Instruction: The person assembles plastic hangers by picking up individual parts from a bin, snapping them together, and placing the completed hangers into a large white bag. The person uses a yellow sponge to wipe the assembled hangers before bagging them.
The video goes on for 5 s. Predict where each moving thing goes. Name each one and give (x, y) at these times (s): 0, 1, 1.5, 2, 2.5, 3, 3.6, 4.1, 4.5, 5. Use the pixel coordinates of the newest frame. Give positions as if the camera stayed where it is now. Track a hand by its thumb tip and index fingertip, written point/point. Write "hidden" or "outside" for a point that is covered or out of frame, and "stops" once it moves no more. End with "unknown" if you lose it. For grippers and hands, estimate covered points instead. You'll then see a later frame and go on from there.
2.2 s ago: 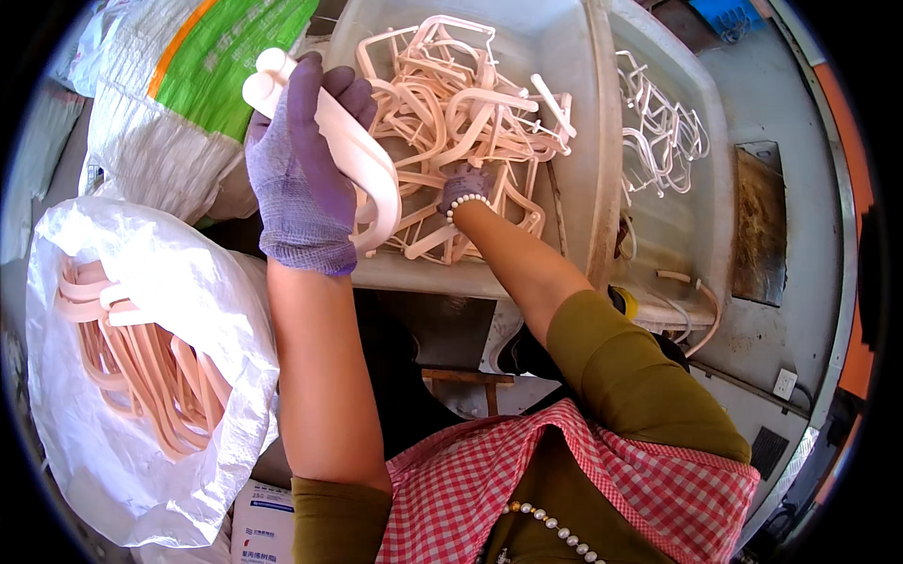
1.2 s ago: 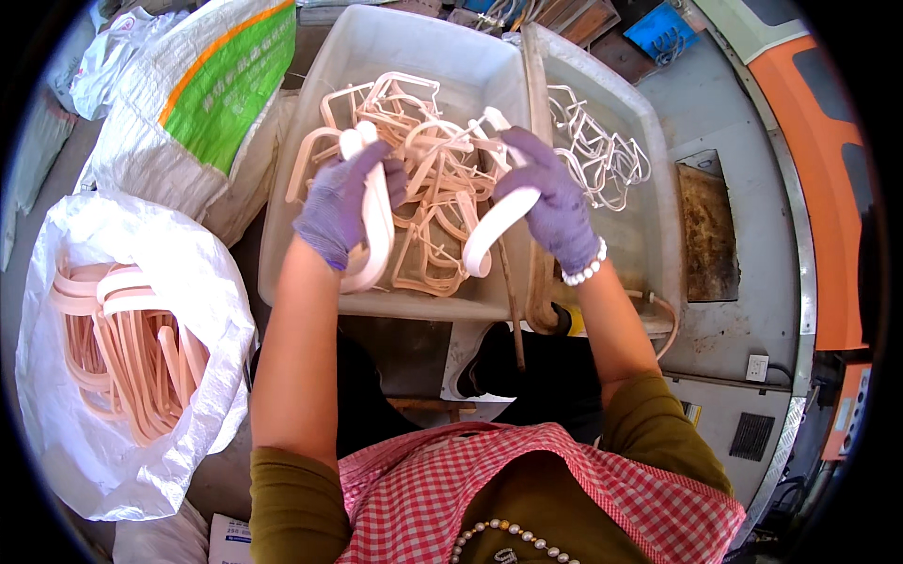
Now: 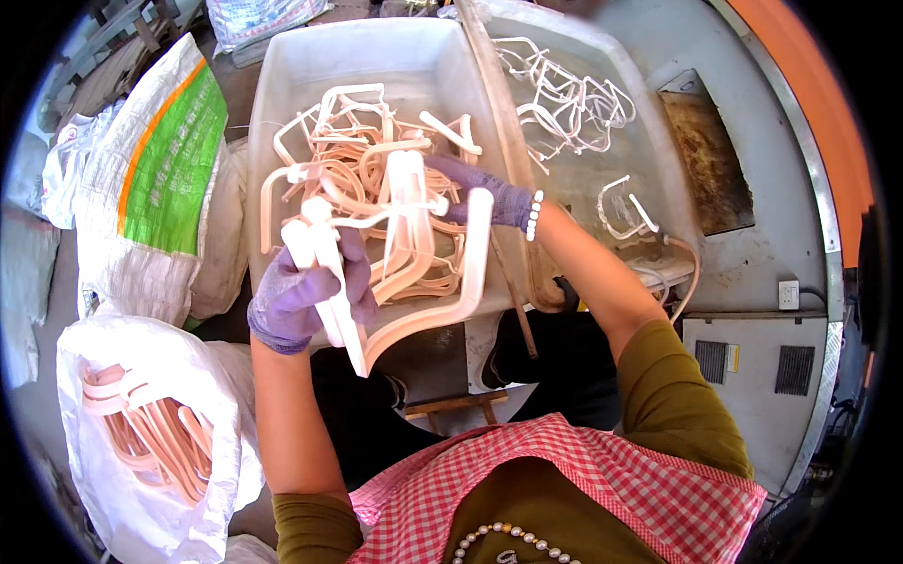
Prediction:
bundle of pink plastic hangers: (353, 282) (304, 227) (386, 244) (375, 249) (389, 255) (333, 206) (392, 260) (246, 236) (258, 234) (314, 248)
pink plastic hanger part: (459, 289) (525, 120) (444, 174) (414, 246) (423, 265) hidden hidden hidden hidden hidden
thin plastic sprue: hidden hidden hidden hidden (388, 176) (439, 201) outside hidden hidden hidden
left hand: (319, 285)/(354, 244) (332, 188)/(305, 187) (387, 193)/(389, 180) (381, 208)/(375, 181) (416, 264)/(417, 223) (418, 240)/(403, 208) (404, 214)/(388, 200) (242, 194)/(218, 185) (250, 185)/(233, 178) (343, 205)/(331, 194)
right hand: (437, 204)/(422, 163) (472, 181)/(483, 176) (432, 212)/(437, 199) (427, 201)/(421, 195) (431, 199)/(399, 181) (471, 211)/(485, 195) unknown

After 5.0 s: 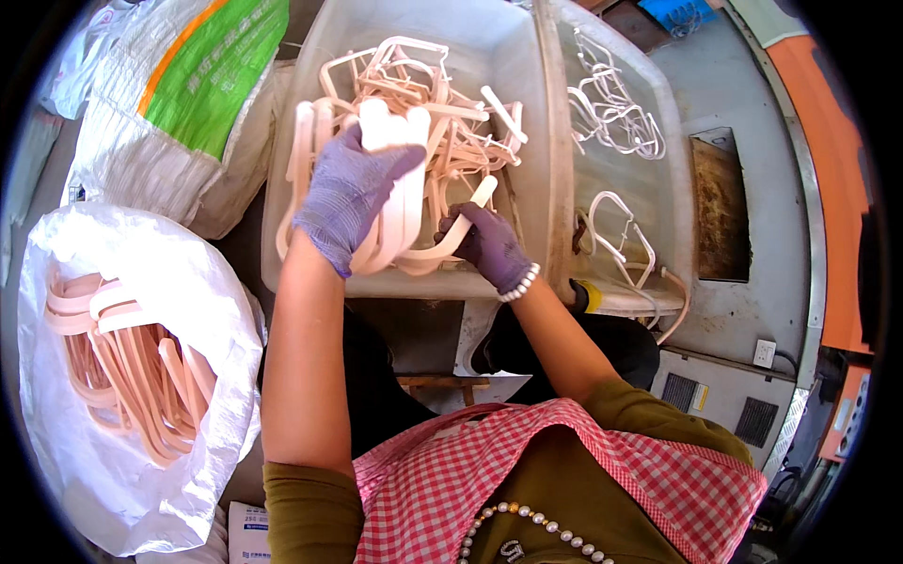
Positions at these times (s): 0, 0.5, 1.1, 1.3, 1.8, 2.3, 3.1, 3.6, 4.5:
bundle of pink plastic hangers: (374, 183) (467, 237) (476, 254) (475, 257) (473, 253) (460, 224) (433, 211) (419, 217) (473, 222)
pink plastic hanger part: (451, 237) (506, 251) (511, 259) (530, 251) (544, 267) (574, 285) (650, 147) (630, 141) (517, 210)
left hand: (425, 145)/(407, 132) (483, 207)/(494, 192) (501, 222)/(503, 201) (501, 245)/(498, 215) (466, 235)/(473, 196) (418, 198)/(439, 159) (486, 201)/(466, 173) (468, 194)/(449, 171) (516, 208)/(510, 171)
right hand: (468, 204)/(454, 211) (499, 240)/(493, 231) (501, 256)/(501, 252) (549, 234)/(543, 229) (550, 265)/(542, 236) (582, 288)/(566, 278) (562, 150)/(577, 151) (644, 104)/(631, 115) (551, 136)/(474, 135)

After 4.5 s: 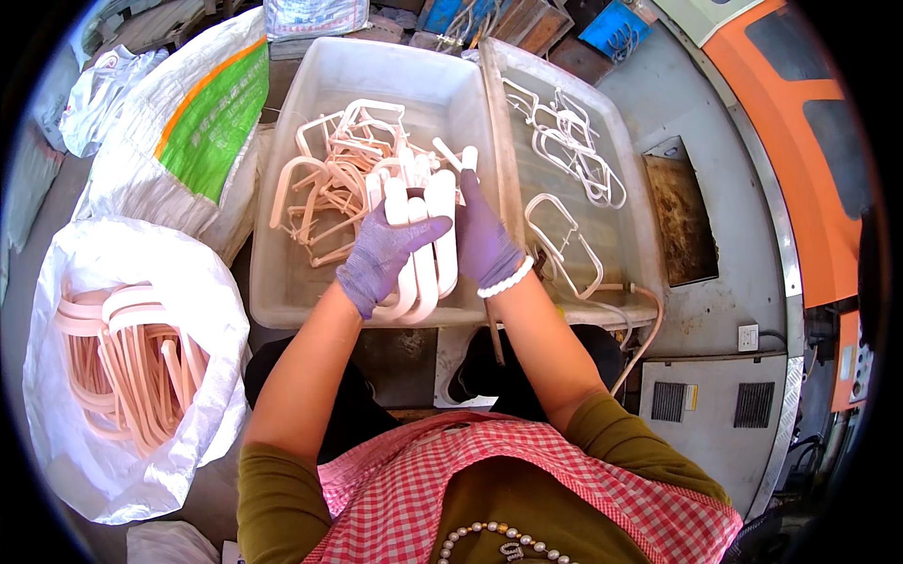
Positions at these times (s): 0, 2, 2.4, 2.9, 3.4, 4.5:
bundle of pink plastic hangers: (415, 243) (417, 297) (437, 311) (447, 345) (462, 384) (432, 395)
left hand: (445, 225)/(441, 198) (420, 257)/(420, 247) (379, 240)/(421, 269) (406, 298)/(473, 298) (449, 395)/(512, 351) (428, 392)/(450, 343)
right hand: (471, 165)/(411, 173) (452, 290)/(440, 281) (519, 333)/(505, 322) (484, 336)/(463, 338) (465, 378)/(436, 371) (500, 387)/(473, 392)

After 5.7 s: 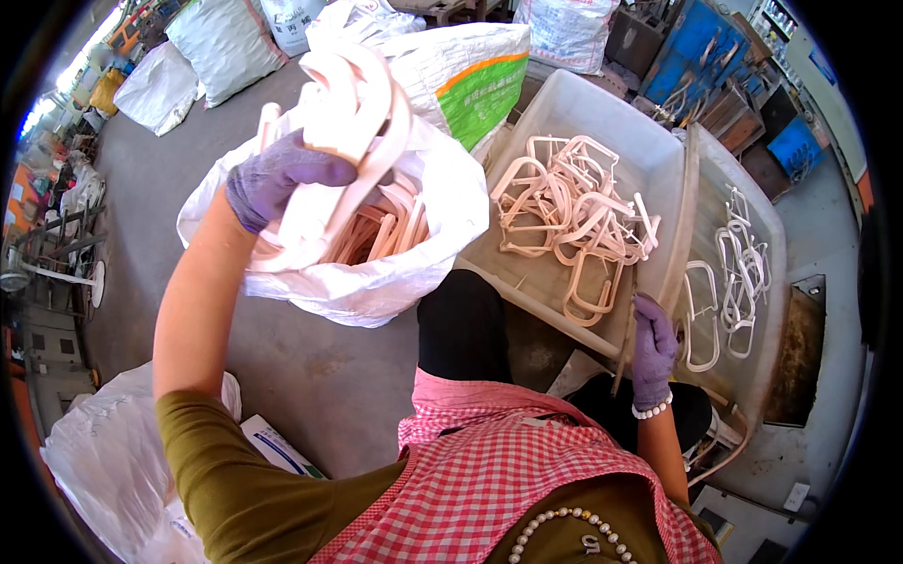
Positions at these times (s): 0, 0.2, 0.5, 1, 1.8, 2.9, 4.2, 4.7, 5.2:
bundle of pink plastic hangers: (332, 155) (274, 171) (323, 200) (260, 165) (270, 171) (265, 190) (279, 182) (273, 187) (285, 177)
large white woven bag: (346, 226) (346, 226) (346, 226) (301, 209) (318, 218) (337, 221) (308, 196) (307, 203) (322, 200)
left hand: (349, 175)/(380, 138) (316, 230)/(316, 202) (324, 285)/(330, 239) (306, 209)/(307, 180) (320, 206)/(309, 184) (216, 200)/(224, 196) (177, 145)/(171, 150) (170, 143)/(169, 147) (182, 203)/(188, 206)
right hand: (643, 315)/(637, 302) (631, 306)/(624, 290) (570, 218)/(566, 191) (386, 138)/(390, 150) (378, 265)/(408, 254) (242, 190)/(221, 171) (255, 196)/(241, 177) (266, 168)/(269, 150) (347, 108)/(360, 110)

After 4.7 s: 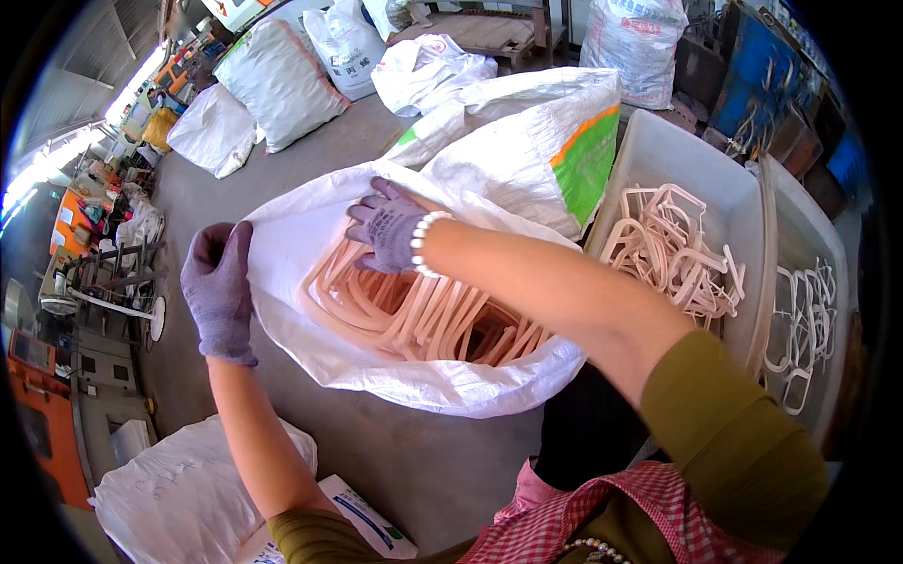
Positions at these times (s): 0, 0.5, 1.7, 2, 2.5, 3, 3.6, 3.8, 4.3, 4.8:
large white woven bag: (416, 289) (429, 282) (422, 272) (421, 282) (441, 269) (440, 296) (456, 318) stops
pink plastic hanger pair: hidden (681, 356) (681, 356) (681, 356) (681, 356) (681, 356) (681, 356) (681, 356) (669, 344) (708, 334)
left hand: (246, 228)/(244, 231) (272, 301)/(277, 300) (318, 155)/(309, 131) (428, 229)/(391, 182) (460, 361)/(439, 282) (488, 468)/(495, 421) (702, 263)/(695, 253) (692, 254)/(683, 244) (688, 259)/(674, 250) (711, 302)/(700, 301)
right hand: (365, 250)/(365, 226) (462, 186)/(471, 183) (564, 209)/(562, 202) (561, 233)/(565, 222) (617, 307)/(608, 290) (735, 270)/(715, 292) (687, 358)/(690, 355) (654, 353)/(677, 347) (655, 347)/(655, 350) (704, 332)/(695, 326)

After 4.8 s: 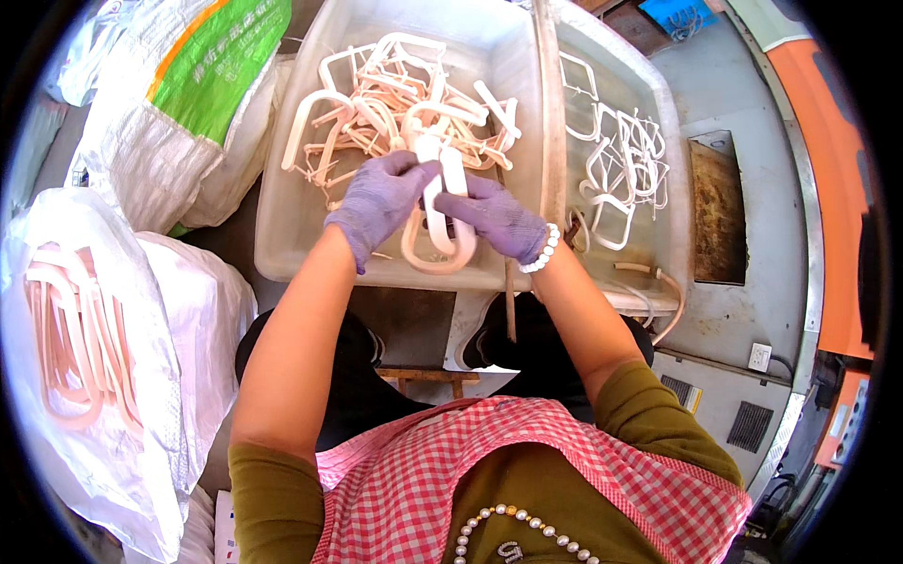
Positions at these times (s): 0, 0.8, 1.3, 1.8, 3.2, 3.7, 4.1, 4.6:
pink plastic hanger pair: (440, 211) (410, 191) (397, 194) (452, 235) (375, 191) (350, 150) (343, 140) (333, 157)
pink plastic hanger part: hidden hidden hidden hidden hidden (472, 127) (427, 168) (413, 191)
left hand: (439, 163)/(429, 164) (411, 116)/(418, 128) (379, 109)/(396, 118) (467, 183)/(483, 184) (480, 231)/(459, 224) (342, 108)/(342, 116) (330, 105)/(338, 114) (348, 113)/(346, 118)
right hand: (443, 205)/(431, 198) (587, 156)/(595, 151) (691, 160)/(666, 154) (488, 169)/(491, 147) outside (377, 105)/(392, 78) (420, 165)/(434, 148) (426, 224)/(425, 215)

